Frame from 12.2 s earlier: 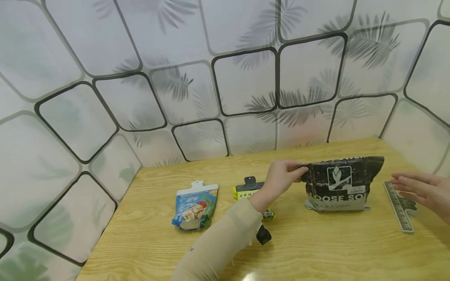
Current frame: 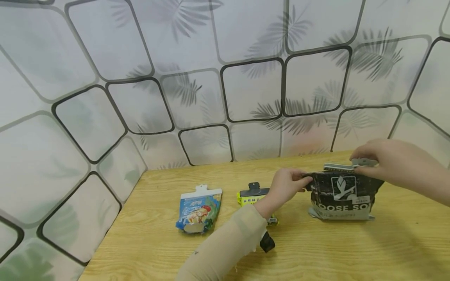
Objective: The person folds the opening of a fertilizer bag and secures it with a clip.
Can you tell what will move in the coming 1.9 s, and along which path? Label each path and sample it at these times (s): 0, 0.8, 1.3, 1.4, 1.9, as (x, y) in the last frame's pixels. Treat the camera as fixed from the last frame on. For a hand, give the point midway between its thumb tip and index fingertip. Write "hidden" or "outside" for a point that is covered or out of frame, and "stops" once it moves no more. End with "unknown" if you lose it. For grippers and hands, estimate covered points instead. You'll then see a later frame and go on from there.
long gray bag clip: (351, 167) (344, 170) (340, 174) stops
right hand: (355, 167) (348, 173) (345, 178) stops

